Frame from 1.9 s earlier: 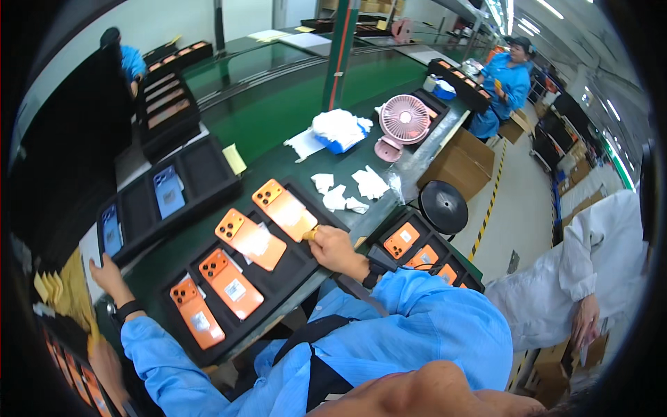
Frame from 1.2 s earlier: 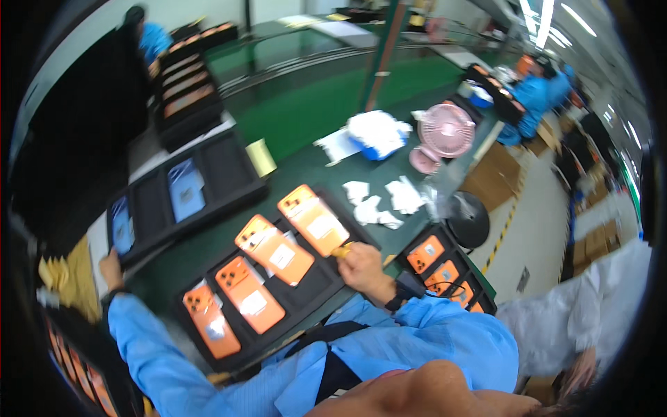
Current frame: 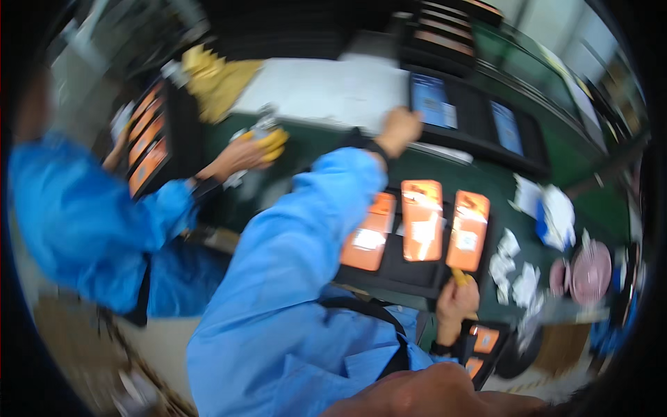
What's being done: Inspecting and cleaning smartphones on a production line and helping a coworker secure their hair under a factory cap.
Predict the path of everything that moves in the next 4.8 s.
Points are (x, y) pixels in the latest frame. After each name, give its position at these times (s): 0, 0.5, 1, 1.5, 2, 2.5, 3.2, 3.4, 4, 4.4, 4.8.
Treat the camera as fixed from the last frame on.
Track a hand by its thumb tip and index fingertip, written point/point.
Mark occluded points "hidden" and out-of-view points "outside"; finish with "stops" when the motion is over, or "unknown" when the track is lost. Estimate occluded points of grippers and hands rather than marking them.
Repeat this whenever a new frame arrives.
black foam tray with two blue phones: (479, 120) (484, 119) (534, 136) (570, 161) stops
left hand: (420, 117)/(410, 125) (415, 111)/(407, 116) (467, 128)/(456, 125) (477, 156)/(466, 130) (431, 207)/(437, 193) (351, 241)/(354, 237) (350, 236)/(353, 235) stops
right hand: (454, 282)/(457, 274) (447, 281)/(450, 278) (442, 283)/(448, 272) (439, 278)/(442, 280) (444, 279)/(447, 273) (447, 279)/(451, 271) stops

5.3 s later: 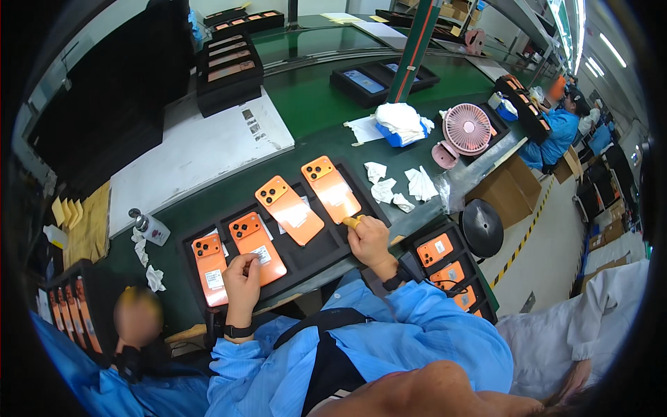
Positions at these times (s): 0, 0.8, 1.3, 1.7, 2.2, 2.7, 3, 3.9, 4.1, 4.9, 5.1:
left hand: (255, 263)/(256, 261) (258, 259)/(258, 258) (264, 258)/(264, 254) (302, 237)/(289, 216) (319, 225)/(294, 197) (312, 229)/(285, 195) (310, 228)/(279, 197) (318, 231)/(290, 201) (317, 232)/(292, 201) unknown
right hand: (351, 231)/(348, 223) (355, 227)/(353, 223) (363, 235)/(359, 227) (350, 240)/(350, 234) (326, 220)/(337, 199) (323, 220)/(336, 196) (318, 222)/(331, 205) (322, 221)/(336, 196) stops

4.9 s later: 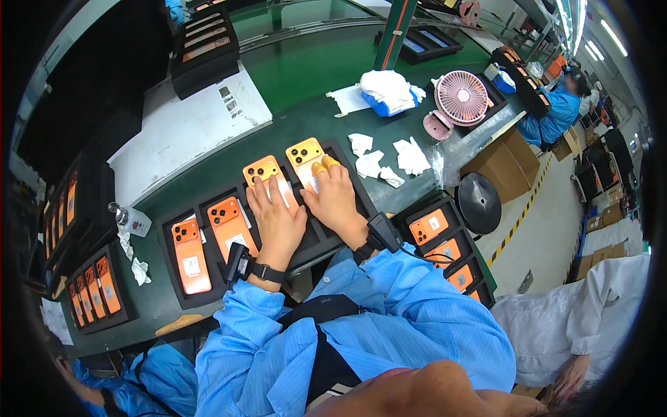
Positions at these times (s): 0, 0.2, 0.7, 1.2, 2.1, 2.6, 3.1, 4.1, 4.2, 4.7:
orange smartphone: (313, 170) (313, 170) (313, 170) (313, 170) (313, 170) (313, 170) (318, 167) (285, 180) stops
right hand: (306, 195)/(318, 170) (306, 194)/(318, 170) (306, 195)/(319, 170) (305, 198)/(319, 169) (301, 199)/(314, 177) (302, 199)/(316, 177) (317, 188)/(327, 163) (299, 186)/(289, 178) stops

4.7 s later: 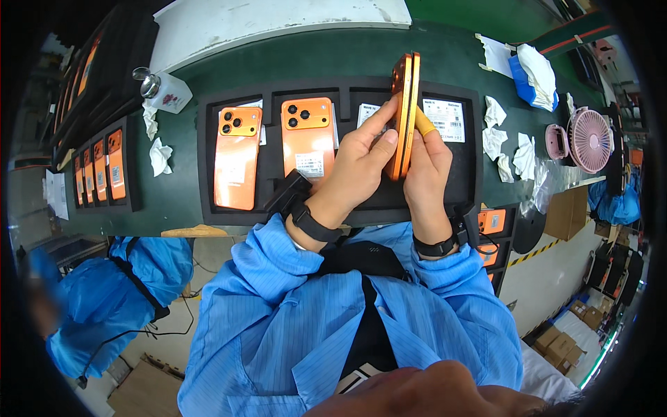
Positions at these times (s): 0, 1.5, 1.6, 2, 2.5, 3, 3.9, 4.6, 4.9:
orange smartphone: (412, 115) (403, 107) (407, 108) (409, 107) (414, 116) (416, 121) (398, 136) stops
orange smartphone: (401, 115) (395, 105) (399, 107) (399, 105) (402, 110) (403, 111) (388, 133) (392, 141) (390, 139)
left hand: (398, 134)/(399, 101) (391, 123)/(397, 98) (394, 123)/(399, 98) (397, 119)/(402, 95) (388, 134)/(386, 85) (386, 131)/(386, 80) (374, 154)/(382, 114) (372, 171)/(388, 119) (373, 169)/(389, 118)
right hand: (415, 131)/(410, 107) (408, 121)/(404, 102) (411, 120)/(405, 101) (416, 104)/(416, 88) (416, 136)/(442, 97) (424, 131)/(438, 91) (408, 151)/(406, 123) stops

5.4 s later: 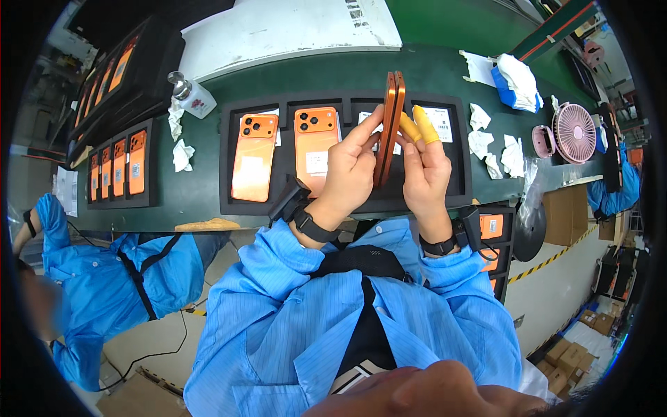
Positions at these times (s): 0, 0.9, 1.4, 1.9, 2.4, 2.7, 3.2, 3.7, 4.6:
orange smartphone: (394, 128) (410, 143) (389, 160) (381, 174) (403, 120) (433, 116) (427, 112) (435, 117) (435, 117)
orange smartphone: (385, 128) (398, 144) (383, 161) (375, 175) (399, 119) (418, 108) (381, 109) (376, 116) (376, 116)
orange smartphone: (317, 149) (317, 149) (317, 149) (317, 149) (317, 149) (317, 149) (317, 149) (317, 149) (338, 139)
orange smartphone: (254, 157) (254, 157) (254, 157) (254, 157) (254, 157) (254, 157) (254, 157) (256, 148) (230, 153)
left hand: (370, 155)/(381, 109) (373, 177)/(388, 136) (365, 159)/(380, 148) (370, 172)/(362, 161) (404, 128)/(391, 102) (422, 126)/(409, 97) (394, 132)/(386, 93) (279, 161)/(253, 133) (238, 144)/(232, 154)
right hand: (411, 145)/(416, 113) (412, 172)/(416, 144) (403, 175)/(409, 145) (376, 184)/(392, 158) (407, 127)/(429, 107) (450, 112)/(457, 98) (416, 134)/(439, 106) (393, 149)/(409, 117) (336, 153)/(353, 115)

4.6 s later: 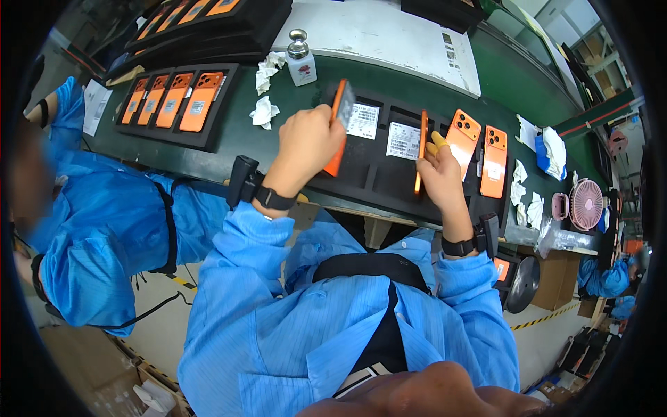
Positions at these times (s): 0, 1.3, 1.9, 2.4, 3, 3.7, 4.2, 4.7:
orange smartphone: (421, 152) (421, 157) (424, 155) (423, 155) (424, 147) (436, 139) (420, 161) (410, 151)
orange smartphone: (338, 127) (417, 150) (419, 151) (418, 152) (420, 146) (433, 134) (417, 159) (406, 150)
left hand: (340, 123)/(328, 130) (403, 170)/(411, 144) (401, 174)/(411, 146) (399, 171)/(410, 144) (407, 148)/(413, 124) (411, 146)/(414, 108) (401, 163)/(406, 135) (394, 156)/(401, 133)
right hand: (416, 164)/(432, 138) (422, 171)/(421, 155) (425, 171)/(426, 151) (425, 171)/(426, 149) (428, 153)/(440, 127) (434, 155)/(451, 126) (424, 178)/(434, 148) (414, 168)/(421, 144)

